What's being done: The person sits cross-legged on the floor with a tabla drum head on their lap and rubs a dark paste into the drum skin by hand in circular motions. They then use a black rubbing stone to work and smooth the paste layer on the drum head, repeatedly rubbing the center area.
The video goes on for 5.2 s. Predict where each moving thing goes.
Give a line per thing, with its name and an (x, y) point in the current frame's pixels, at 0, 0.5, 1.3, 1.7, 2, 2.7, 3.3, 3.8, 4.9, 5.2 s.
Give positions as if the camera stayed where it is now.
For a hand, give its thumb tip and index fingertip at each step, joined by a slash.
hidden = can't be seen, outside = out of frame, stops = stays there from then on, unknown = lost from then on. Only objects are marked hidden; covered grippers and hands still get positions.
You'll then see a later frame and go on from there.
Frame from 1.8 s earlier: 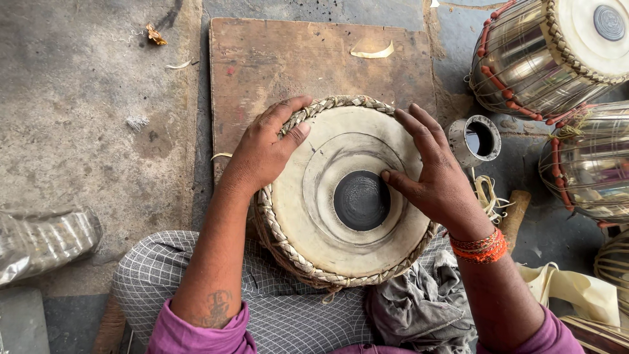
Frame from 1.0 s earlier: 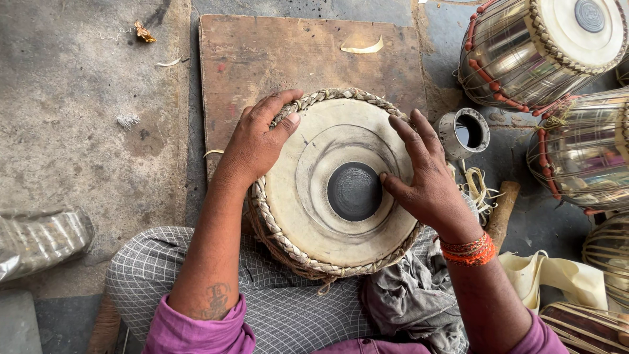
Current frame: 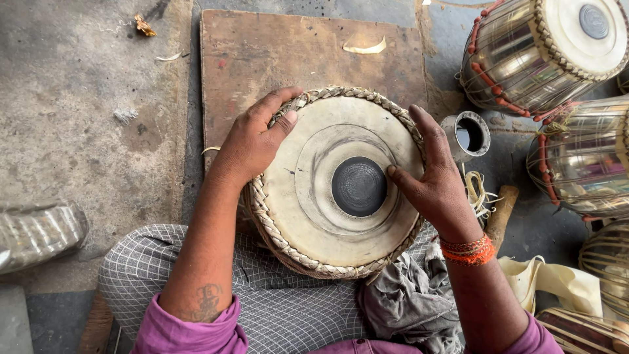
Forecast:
left hand: (296, 115)/(296, 89) (295, 114)/(293, 94) (318, 140)/(311, 79) (324, 140)/(338, 73) (336, 143)/(358, 77) (346, 147)/(377, 78) (319, 135)/(302, 84) (313, 144)/(305, 77) (336, 151)/(338, 79) (400, 265)/(435, 190)
right hand: (391, 174)/(415, 107) (392, 195)/(411, 126) (397, 161)/(414, 128) (393, 164)/(408, 128) (392, 166)/(406, 131) (391, 166)/(404, 131) (411, 126)/(426, 95) (391, 179)/(411, 143) (405, 176)/(418, 145) (428, 175)/(426, 154)

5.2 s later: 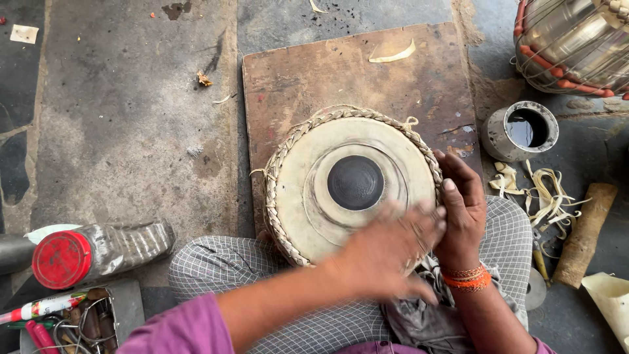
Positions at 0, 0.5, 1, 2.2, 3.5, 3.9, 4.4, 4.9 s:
tabla drum with braided rim and black center: (354, 192) (351, 194) (341, 192) (340, 193) (336, 189) (336, 190) (342, 187) (360, 191)
black rubbing stone: hidden hidden hidden hidden (544, 271) (534, 263) (518, 251) (358, 183)
left hand: (421, 275)/(443, 198) (355, 167)/(319, 103) (404, 270)/(409, 198) (384, 216)/(356, 156) (386, 218)/(349, 153) (413, 236)/(379, 168) (395, 220)/(355, 163) (320, 126)/(325, 112)
right hand: (449, 181)/(449, 158) (445, 173)/(437, 157) (431, 178)/(424, 159) (405, 175)/(425, 162) (579, 214)/(561, 227) outside (599, 163)/(565, 163) (347, 173)/(334, 153)

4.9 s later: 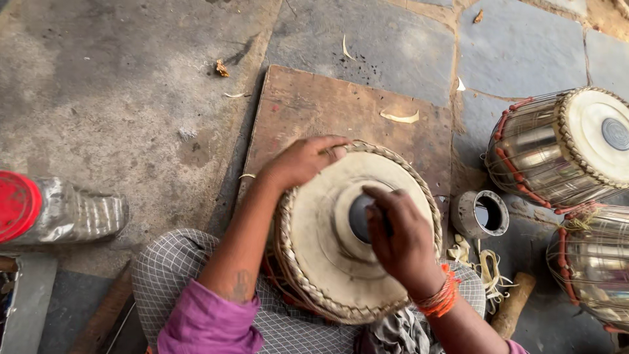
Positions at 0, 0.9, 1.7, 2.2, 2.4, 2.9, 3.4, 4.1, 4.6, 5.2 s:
tabla drum with braided rim and black center: (357, 229) (363, 230) (369, 238) (377, 232) (370, 229) (374, 242) (367, 244) (367, 248) (367, 242) (371, 244)
left hand: (341, 157)/(344, 145) (330, 153)/(329, 144) (358, 157)/(364, 151) (339, 150)/(335, 155) (332, 149)/(318, 158) (369, 155)/(378, 156) (349, 158)/(345, 157) (351, 160)/(350, 158) (339, 149)/(325, 147) (354, 160)/(359, 151)
right hand: (373, 209)/(370, 187) (368, 167)/(349, 136) (361, 238)/(349, 212) (378, 216)/(374, 191) (358, 169)/(349, 142) (343, 188)/(342, 172) (343, 183)/(340, 159) (362, 223)/(368, 201) (363, 225)/(366, 209) (338, 254)/(335, 229)

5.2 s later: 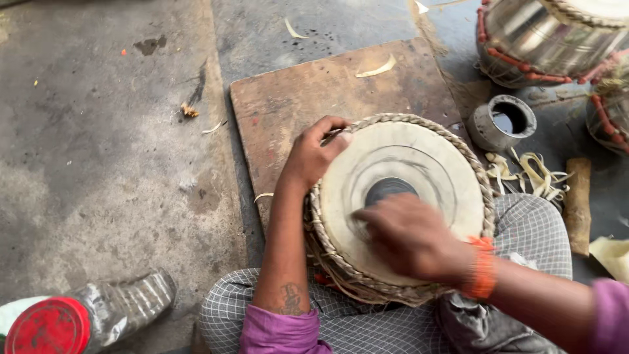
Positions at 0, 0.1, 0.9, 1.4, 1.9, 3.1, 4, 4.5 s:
left hand: (345, 135)/(346, 125) (341, 137)/(342, 127) (353, 139)/(352, 118) (343, 140)/(342, 121) (334, 140)/(324, 126) (346, 143)/(346, 120) (441, 323)/(443, 305) (436, 303)/(435, 294)
right hand: (372, 232)/(357, 210) (344, 219)/(328, 197) (393, 192)/(387, 178) (391, 195)/(385, 172) (391, 196)/(386, 178) (358, 221)/(344, 203) (368, 154)/(367, 145) (356, 141)/(355, 132)

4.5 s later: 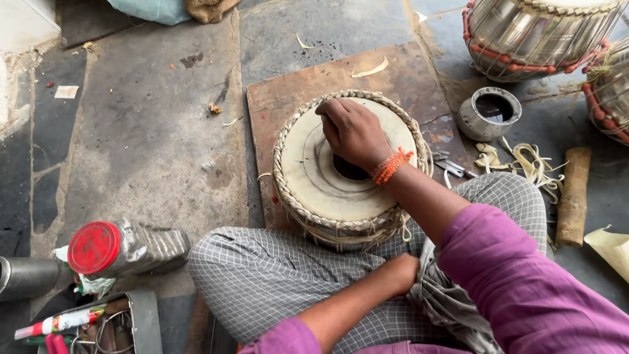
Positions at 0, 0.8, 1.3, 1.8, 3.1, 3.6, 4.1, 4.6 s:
tabla drum with braided rim and black center: (351, 165) (351, 165) (351, 165) (351, 165) (374, 183) (364, 181) (371, 187) (370, 179)
black rubbing stone: hidden hidden (346, 122) (348, 123) (376, 148) (374, 140) (370, 129) (366, 118)
left hand: (422, 285)/(424, 279) (443, 287)/(440, 283) (443, 287)/(448, 285) (433, 275)/(438, 275) (330, 123)/(335, 114) (307, 126)/(299, 125) (335, 122)/(343, 109) (311, 136)/(308, 125)
right hand: (325, 120)/(323, 112) (330, 114)/(328, 108) (335, 116)/(332, 111) (337, 117)/(333, 111) (362, 142)/(355, 132) (355, 136)/(354, 122) (353, 131)/(342, 118) (353, 114)/(349, 104)

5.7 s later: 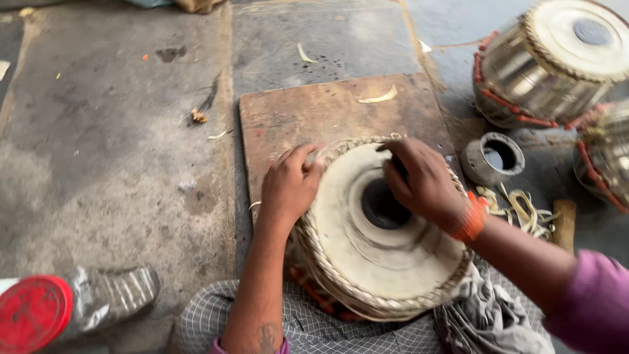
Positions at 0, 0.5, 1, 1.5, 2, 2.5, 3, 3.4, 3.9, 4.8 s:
tabla drum with braided rim and black center: (381, 226) (385, 234) (378, 215) (395, 226) (390, 226) (390, 228) (383, 224) (383, 229) stops
black rubbing stone: (398, 169) hidden hidden hidden hidden hidden hidden hidden hidden (401, 221)
left hand: (319, 165)/(315, 150) (350, 157)/(360, 143) (318, 153)/(311, 148) (348, 152)/(358, 140) (339, 153)/(333, 153) (351, 153)/(360, 141) (328, 158)/(320, 160) (350, 156)/(351, 138) (341, 157)/(345, 147) (345, 158)/(349, 142)
right hand: (379, 162)/(375, 147) (371, 160)/(359, 145) (355, 159)/(349, 147) (337, 206)/(323, 190) (332, 181)/(334, 170) (341, 190)/(329, 172) (343, 189)/(341, 176) (328, 270)/(327, 250) (330, 257)/(332, 244) (380, 217)/(378, 202)

